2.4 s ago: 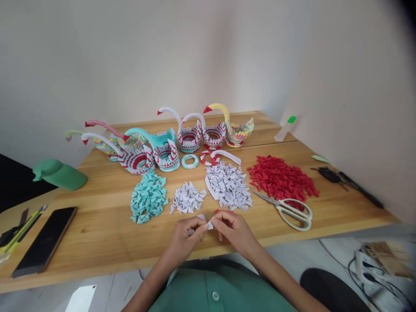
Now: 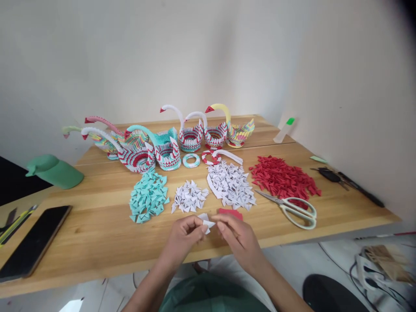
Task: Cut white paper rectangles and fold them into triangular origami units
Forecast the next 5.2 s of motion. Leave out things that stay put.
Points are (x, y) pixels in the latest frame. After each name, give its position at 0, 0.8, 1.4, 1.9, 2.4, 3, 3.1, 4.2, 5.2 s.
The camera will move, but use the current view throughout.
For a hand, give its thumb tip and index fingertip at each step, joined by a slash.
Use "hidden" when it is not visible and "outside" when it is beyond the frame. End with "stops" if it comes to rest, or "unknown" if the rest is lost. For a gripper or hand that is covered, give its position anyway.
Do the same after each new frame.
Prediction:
small folded white paper triangle: (209, 225) (216, 231) (213, 229) (209, 230) (208, 236) (208, 235) (207, 235) (210, 230) (207, 228)
left hand: (209, 225)/(203, 235) (215, 236)/(212, 247) (211, 236)/(212, 244) (209, 235)/(208, 244) (206, 239)/(208, 246) (207, 238)/(209, 242) (206, 239)/(208, 243) (207, 236)/(213, 233) (203, 229)/(199, 239)
right hand: (220, 226)/(213, 226) (221, 233)/(215, 237) (217, 231)/(214, 236) (213, 237)/(211, 236) (213, 234)/(205, 229) (212, 235)/(206, 235) (212, 236)/(205, 237) (218, 231)/(209, 230) (213, 232)/(212, 231)

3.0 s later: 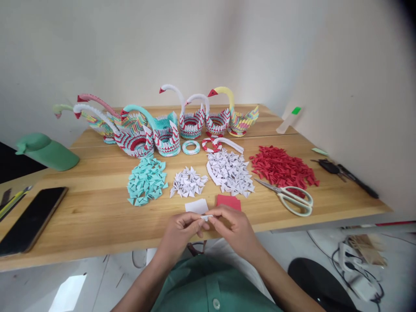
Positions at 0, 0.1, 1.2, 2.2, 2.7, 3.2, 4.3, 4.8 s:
left hand: (205, 220)/(207, 224) (204, 221)/(206, 226) (205, 218)/(211, 216) (202, 212)/(197, 222) (209, 217)/(207, 228) (212, 216)/(208, 228) (216, 214)/(211, 222) (213, 217)/(211, 226)
right hand: (210, 218)/(204, 218) (210, 218)/(203, 219) (216, 215)/(207, 213) (211, 215)/(211, 215) (215, 216)/(214, 221) (216, 217)/(215, 222) (218, 216)/(218, 221) (219, 216)/(216, 212)

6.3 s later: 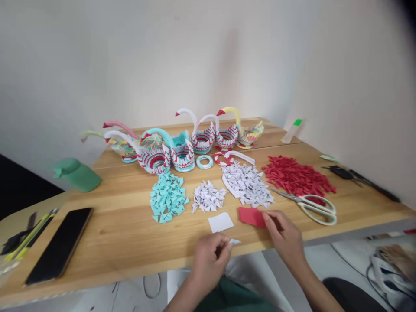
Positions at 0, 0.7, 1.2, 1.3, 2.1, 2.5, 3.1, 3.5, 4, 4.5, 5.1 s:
small folded white paper triangle: (234, 242) (228, 238) (246, 235) (256, 233) (250, 230) (250, 232) (242, 229) (244, 230) (244, 228) (244, 230) (248, 228)
left hand: (228, 243)/(229, 255) (225, 241)/(225, 251) (241, 232)/(237, 243) (257, 234)/(250, 245) (250, 233)/(247, 248) (244, 232)/(248, 242) (242, 231)/(235, 230) (241, 234)/(244, 233) (240, 230)/(244, 234) (239, 230)/(244, 235) (240, 231)/(247, 233)
right hand: (265, 216)/(263, 217) (267, 217)/(264, 218) (271, 233)/(262, 228) (264, 243)/(254, 228) (251, 230)/(252, 240) (253, 229)/(251, 238) (248, 230)/(242, 229) (250, 230)/(243, 229) (249, 227)/(241, 226) (249, 227)/(241, 226) (249, 231)/(243, 226)

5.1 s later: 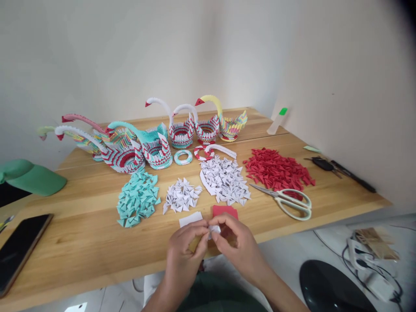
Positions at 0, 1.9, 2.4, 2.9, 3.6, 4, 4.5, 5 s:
small folded white paper triangle: (214, 230) (188, 225) (188, 224) (200, 231) (199, 221) (200, 222) (203, 217) (202, 216)
left hand: (204, 233)/(212, 235) (184, 225)/(189, 218) (187, 226)/(187, 212) (195, 233)/(197, 213) (195, 225)/(201, 209) (195, 223)/(196, 204) (199, 225)/(200, 207) (199, 222)/(205, 215)

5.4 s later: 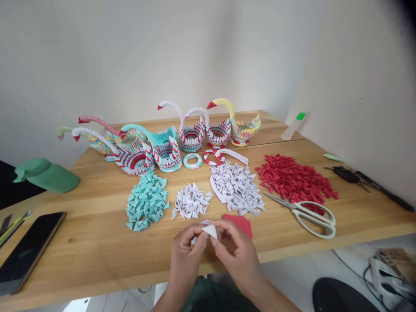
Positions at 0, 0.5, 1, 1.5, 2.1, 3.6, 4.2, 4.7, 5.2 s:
small folded white paper triangle: (210, 231) (215, 236) (211, 232) (209, 234) (212, 233) (213, 229) (213, 237) (222, 229) (220, 233)
left hand: (206, 230)/(212, 236) (214, 233)/(215, 244) (210, 230)/(210, 240) (206, 228)/(209, 240) (210, 236)/(210, 244) (208, 232)/(214, 236) (212, 234)/(209, 245) (209, 250)/(213, 246) unknown
right hand: (214, 237)/(209, 226) (217, 227)/(218, 234) (214, 228)/(214, 234) (213, 230)/(213, 235) (216, 230)/(213, 233) (218, 233)/(207, 224) (216, 231)/(211, 232) (224, 221)/(220, 223) (222, 225)/(217, 226)

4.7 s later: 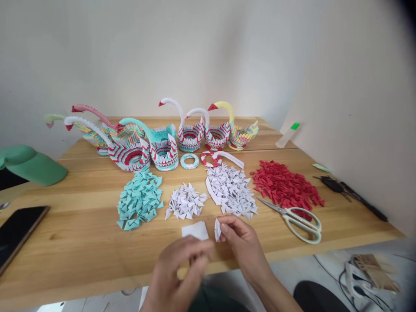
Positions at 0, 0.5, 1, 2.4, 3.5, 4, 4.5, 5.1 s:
small folded white paper triangle: (218, 230) (216, 234) (212, 241) (216, 236) (213, 234) (213, 233) (210, 234) (209, 235)
right hand: (220, 223)/(215, 224) (218, 226)/(213, 227) (215, 232)/(210, 235) (218, 229)/(217, 234) (218, 231)/(214, 236) (218, 229)/(214, 236) (213, 232)/(210, 237) (221, 237)/(210, 232)

